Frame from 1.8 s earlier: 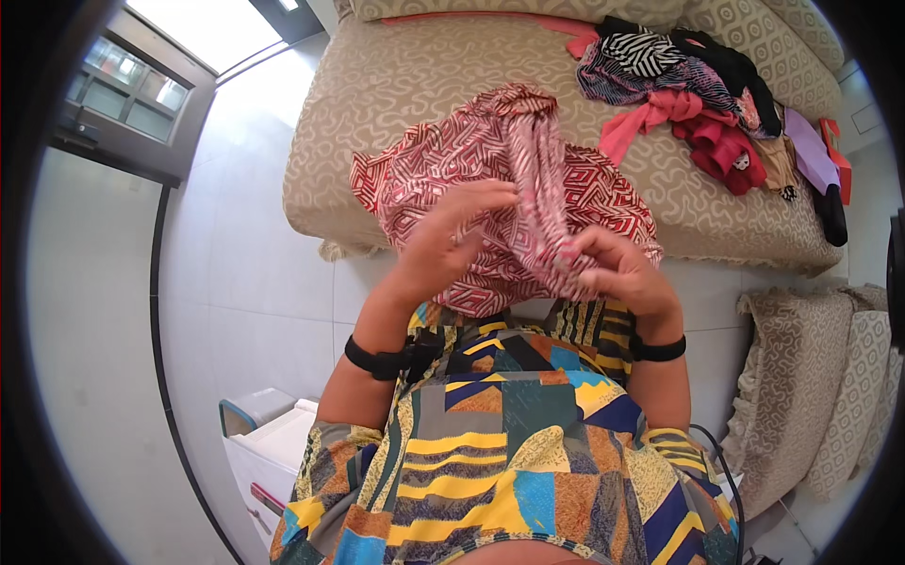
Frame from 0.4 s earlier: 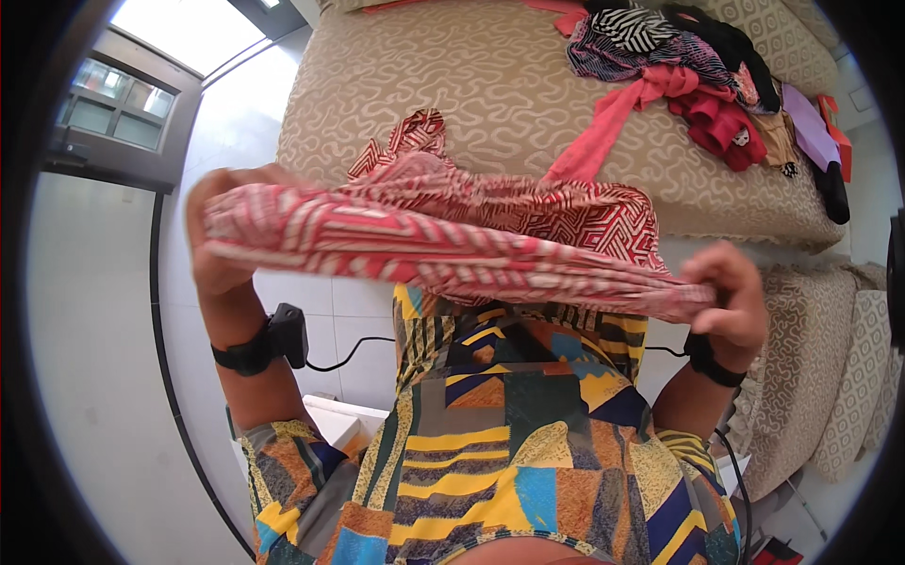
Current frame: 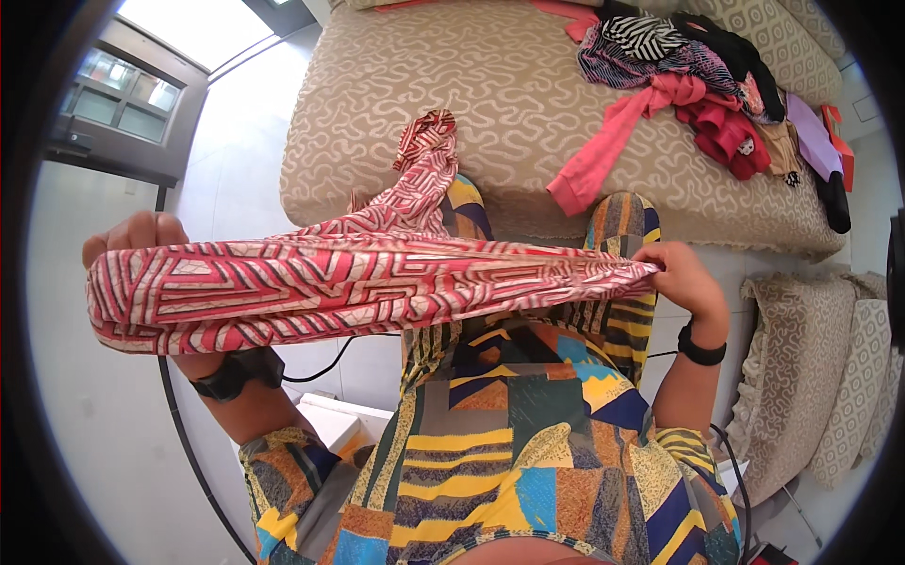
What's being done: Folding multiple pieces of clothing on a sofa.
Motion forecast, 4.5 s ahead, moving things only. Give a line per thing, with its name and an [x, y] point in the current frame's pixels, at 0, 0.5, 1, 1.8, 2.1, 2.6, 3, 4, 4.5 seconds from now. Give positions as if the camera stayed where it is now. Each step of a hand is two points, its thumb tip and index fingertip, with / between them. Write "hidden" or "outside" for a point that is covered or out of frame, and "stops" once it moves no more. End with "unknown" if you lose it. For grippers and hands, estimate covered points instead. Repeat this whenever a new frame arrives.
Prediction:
red and white patterned dress: [382, 275] [460, 248] [446, 275] [464, 233] [468, 109] [494, 212] [481, 226] [490, 176] [486, 137]
left hand: [145, 244]/[150, 250] [253, 273]/[251, 265] [254, 240]/[258, 240] [266, 179]/[275, 172] [246, 24]/[241, 9] [250, 235]/[251, 235] [340, 329]/[336, 331] [301, 158]/[298, 150] [381, 195]/[351, 176]
right hand: [642, 278]/[634, 270] [749, 198]/[726, 184] [631, 300]/[629, 280] [651, 119]/[645, 113] [743, 27]/[744, 24] [773, 237]/[769, 227] [663, 343]/[666, 336] [697, 129]/[692, 119] [602, 194]/[618, 173]

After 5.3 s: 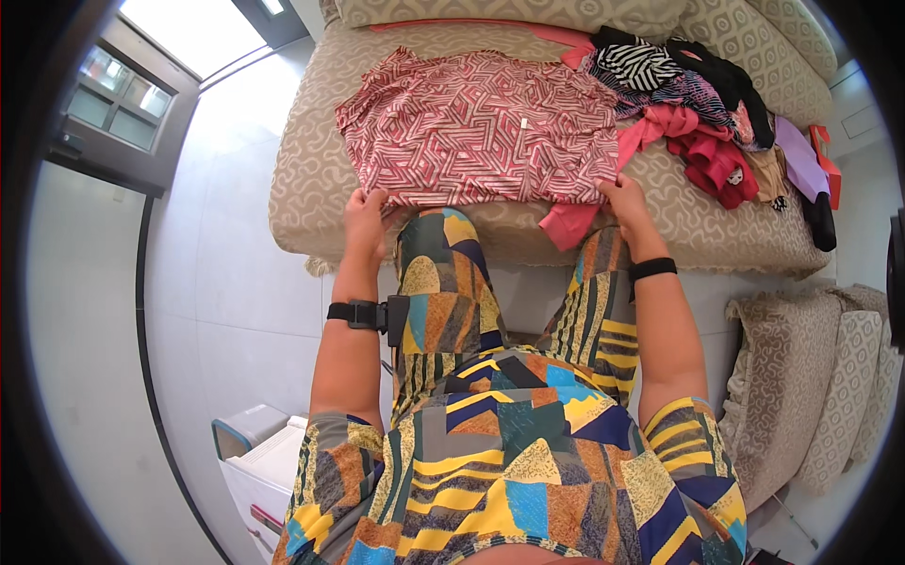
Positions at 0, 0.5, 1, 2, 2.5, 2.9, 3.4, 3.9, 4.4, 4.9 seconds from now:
red and white patterned dress: [484, 131] [500, 158] [454, 160] [426, 167] [452, 227] [461, 242] [450, 242] [443, 182] [441, 116] [429, 163]
coral pink garment: [653, 127] [671, 140] [664, 113] [626, 96] stops
left hand: [387, 190]/[384, 187] [351, 240]/[351, 220] [330, 265]/[331, 248] [321, 264]/[328, 251] [303, 290]/[311, 261] [323, 311]/[329, 293] [319, 309]/[327, 291] [265, 185]/[277, 168] [313, 219]/[314, 204] [362, 238]/[356, 223]
right hand: [594, 182]/[597, 179] [680, 223]/[677, 220] [714, 135]/[714, 126] [559, 188]/[567, 186] [701, 183]/[688, 177] [609, 249]/[615, 232] [569, 286]/[566, 259] [658, 116]/[652, 103] [654, 152]/[649, 142] [615, 104]/[607, 92]

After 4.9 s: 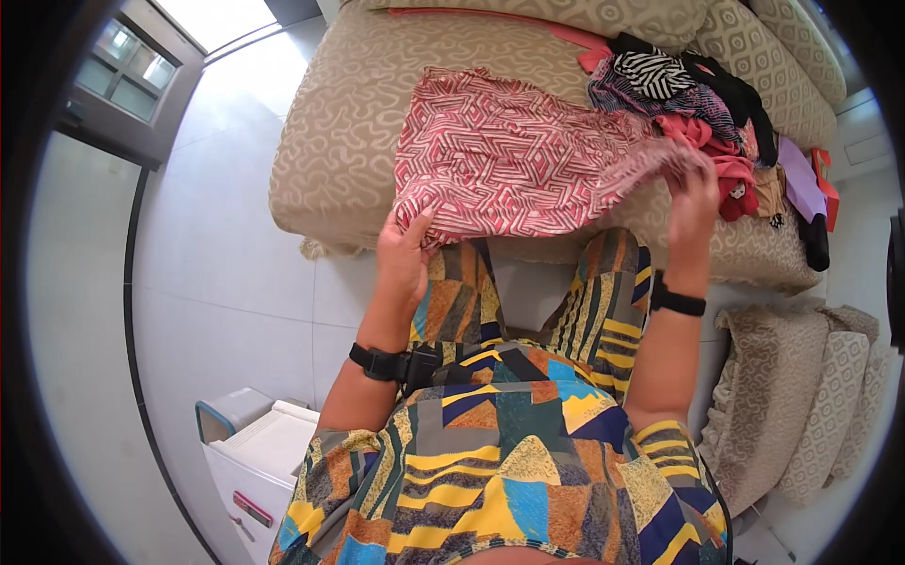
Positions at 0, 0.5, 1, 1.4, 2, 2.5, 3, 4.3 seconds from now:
red and white patterned dress: [516, 158] [466, 148] [461, 163] [471, 182] [485, 88] [486, 201] [484, 180] [519, 160]
left hand: [428, 210]/[423, 194] [412, 205]/[423, 200] [433, 224]/[429, 197] [428, 245]/[423, 211] [403, 95]/[396, 52] [429, 286]/[428, 248] [416, 198]/[422, 168] [486, 155]/[495, 148]
right hand: [691, 157]/[686, 144] [437, 237]/[412, 196] [528, 202]/[526, 201] [556, 189]/[554, 171] [636, 97]/[639, 80] [555, 256]/[557, 249] [580, 199]/[575, 188] [556, 180]/[556, 154]

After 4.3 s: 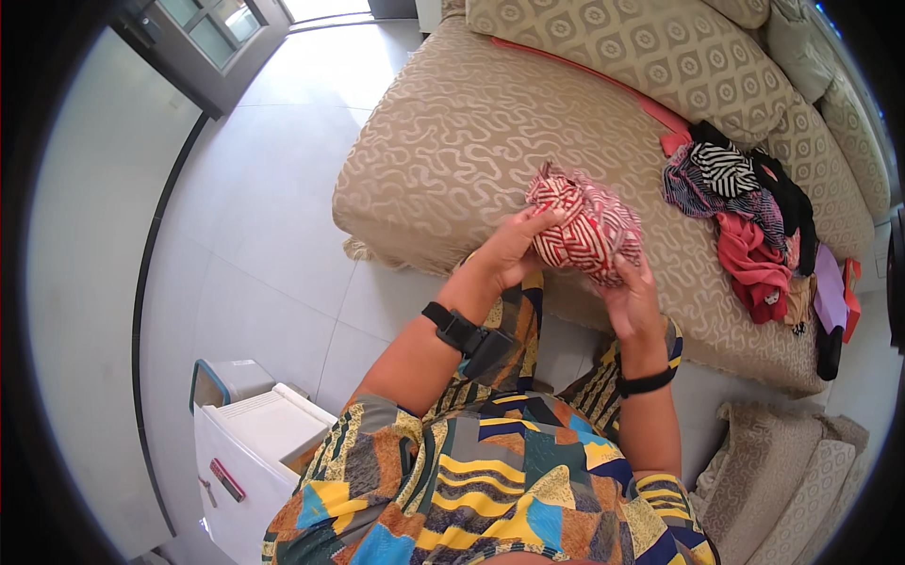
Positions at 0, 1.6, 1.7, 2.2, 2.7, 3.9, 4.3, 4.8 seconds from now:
red and white patterned dress: [583, 226] [517, 91] stops
navy striped floral garment: [721, 199] [721, 199] [721, 199] [728, 206] [741, 227] [742, 251] stops
black and white striped shirt: [723, 169] [723, 169] [723, 169] [723, 169] [723, 169] [712, 165] [703, 164] [717, 228]
left hand: [562, 218]/[568, 212] [540, 232]/[550, 224] [545, 234]/[556, 226] [546, 235]/[555, 229] [555, 239]/[567, 231] [560, 245]/[568, 239] stops
right hand: [617, 258]/[621, 232] [727, 247]/[723, 241] [729, 228]/[736, 223] [728, 206]/[736, 196] [666, 255]/[669, 251] [701, 185]/[716, 164] [702, 186]/[706, 187] [691, 259]/[697, 258]

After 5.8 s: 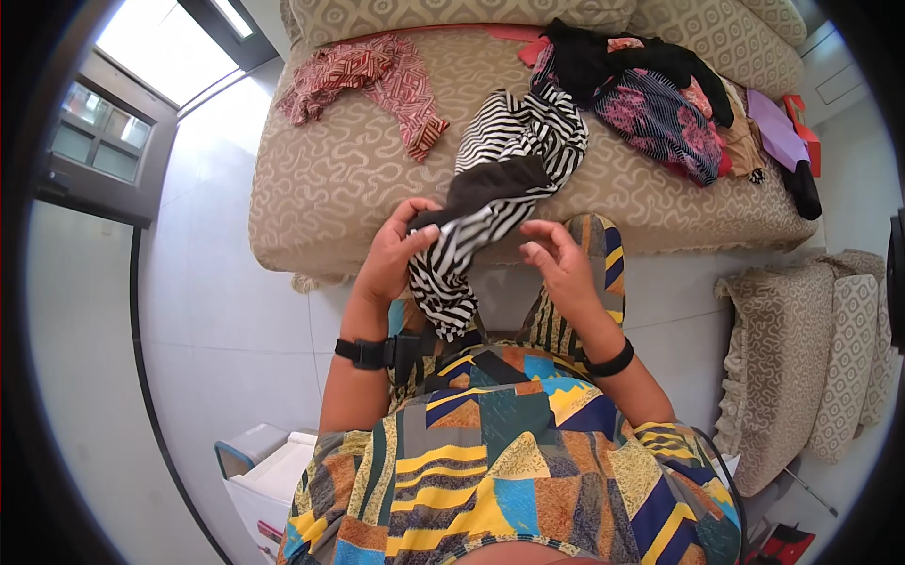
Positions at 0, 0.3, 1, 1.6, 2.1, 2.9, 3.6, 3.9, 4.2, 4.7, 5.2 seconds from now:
black and white striped shirt: [495, 191] [508, 196] [481, 247] [472, 264] [484, 364] [498, 303] [503, 161] outside [473, 83] [472, 181] [476, 221]
left hand: [430, 225]/[430, 205] [456, 263]/[465, 245] [341, 316]/[310, 327] [368, 345]/[361, 317] [282, 303]/[237, 268] [354, 389]/[354, 357] [317, 108]/[331, 89] unknown
right hand: [529, 245]/[525, 229] [482, 292]/[474, 235] [543, 278]/[543, 255] [598, 271]/[616, 252] [719, 353]/[744, 312] [731, 253]/[736, 239] [682, 63]/[673, 56] unknown

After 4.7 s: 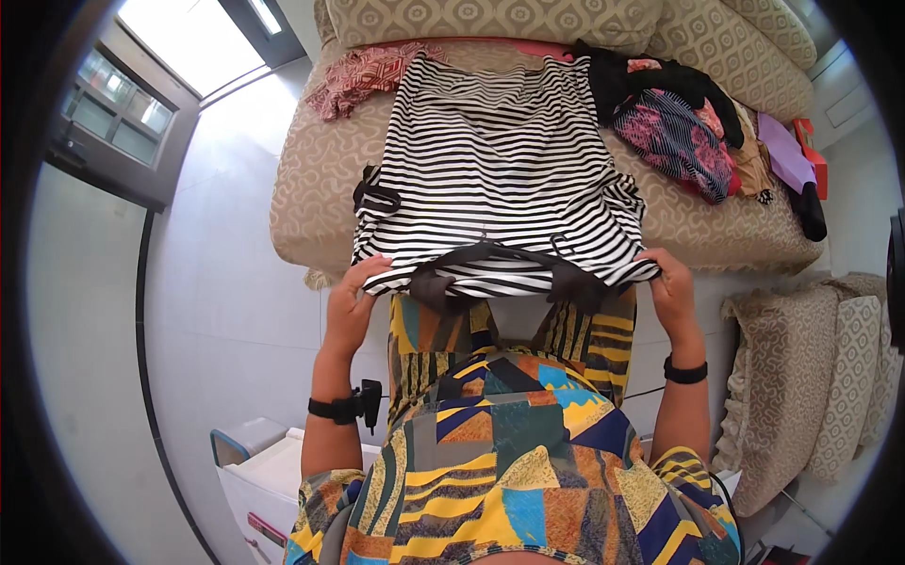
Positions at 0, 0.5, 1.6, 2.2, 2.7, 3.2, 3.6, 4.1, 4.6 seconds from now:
black and white striped shirt: [498, 184] [503, 222] [503, 160] [501, 159] [505, 152] [493, 164] [519, 181] [531, 164] [500, 168]
left hand: [381, 284]/[388, 269] [358, 341]/[360, 341] [427, 206]/[406, 181] [411, 211]/[391, 221] [428, 190]/[429, 193] [475, 193]/[491, 193] [411, 185]/[413, 168] [372, 121]/[367, 115] [410, 217]/[410, 210]
right hand: [653, 274]/[641, 260] [678, 300]/[672, 294] [589, 202]/[605, 174] [581, 214]/[574, 184] [611, 198]/[607, 185] [586, 214]/[585, 206] [658, 224]/[667, 218] [692, 138]/[691, 137] [618, 224]/[617, 221]

